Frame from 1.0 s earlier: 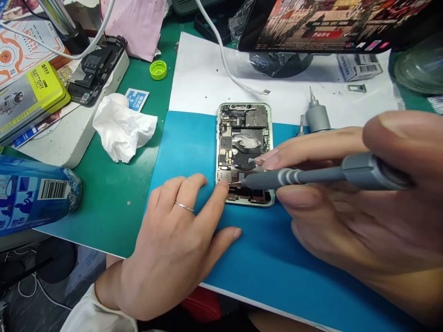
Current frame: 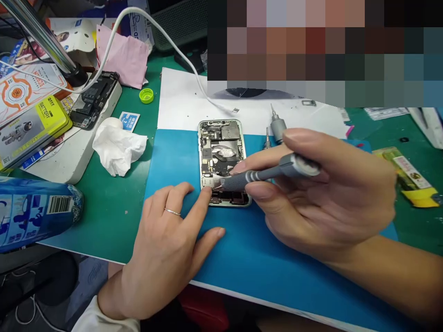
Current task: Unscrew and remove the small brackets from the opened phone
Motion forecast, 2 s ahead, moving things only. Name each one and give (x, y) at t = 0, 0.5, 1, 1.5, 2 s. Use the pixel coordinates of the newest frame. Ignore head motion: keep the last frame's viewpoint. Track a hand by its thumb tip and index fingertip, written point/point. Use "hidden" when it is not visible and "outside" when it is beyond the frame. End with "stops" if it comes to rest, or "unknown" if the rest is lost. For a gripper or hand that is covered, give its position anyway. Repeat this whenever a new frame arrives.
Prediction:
gray precision screwdriver with ringed grip: (270, 172) (282, 165) (290, 150) (295, 141) (299, 135)
left hand: (217, 226)/(209, 188) (218, 226)/(210, 187) (205, 216)/(209, 212) (208, 218)/(209, 218) (211, 220)/(209, 220)

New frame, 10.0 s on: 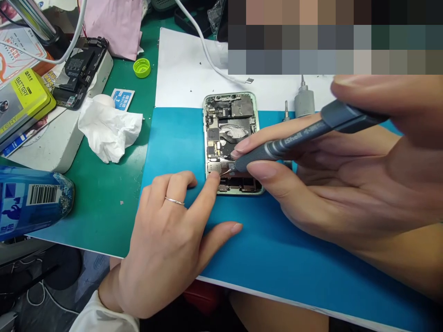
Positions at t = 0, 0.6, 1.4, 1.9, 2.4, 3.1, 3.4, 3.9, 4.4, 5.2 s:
gray precision screwdriver with ringed grip: (298, 138) (297, 139) (299, 139) (293, 147) (287, 156) (272, 169) (261, 173) (262, 171) (264, 168) (271, 165)
left hand: (236, 222)/(218, 172) (233, 222)/(217, 172) (239, 222)/(219, 173) (236, 222)/(217, 174) (234, 220)/(218, 173) (228, 217)/(216, 175) stops

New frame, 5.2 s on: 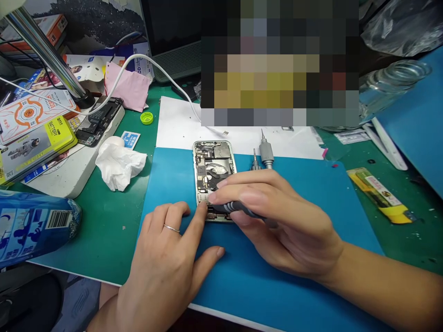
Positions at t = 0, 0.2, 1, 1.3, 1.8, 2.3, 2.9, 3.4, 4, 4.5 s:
gray precision screwdriver with ringed grip: (235, 207) (235, 206) (238, 199) (239, 198) (238, 200) (235, 203) (237, 202) (253, 193) (248, 188) (244, 189)
right hand: (233, 214)/(227, 197) (232, 211)/(226, 191) (229, 209)/(250, 184) (229, 209)/(249, 185) (233, 213)/(252, 181) (232, 212)/(234, 185) (230, 210)/(247, 178) (237, 204)/(279, 168) (234, 198)/(266, 169) (231, 201)/(258, 175)

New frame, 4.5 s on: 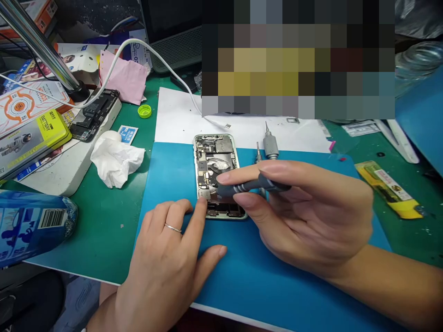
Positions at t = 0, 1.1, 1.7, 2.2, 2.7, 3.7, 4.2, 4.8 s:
gray precision screwdriver with ringed grip: (249, 185) (250, 186) (267, 192) (339, 150) (289, 155) (280, 149) (272, 152) (264, 153)
slim silver fluted screwdriver: (259, 158) (259, 158) (259, 158) (259, 158) (259, 158) (267, 174) (258, 173) (262, 171)
thick silver barrel screwdriver: (270, 146) (270, 146) (270, 146) (270, 146) (270, 146) (270, 146) (270, 146) (276, 167)
left hand: (220, 240)/(206, 197) (219, 243)/(213, 205) (214, 239)/(211, 207) (213, 237)/(209, 203) (212, 238)/(209, 204) stops

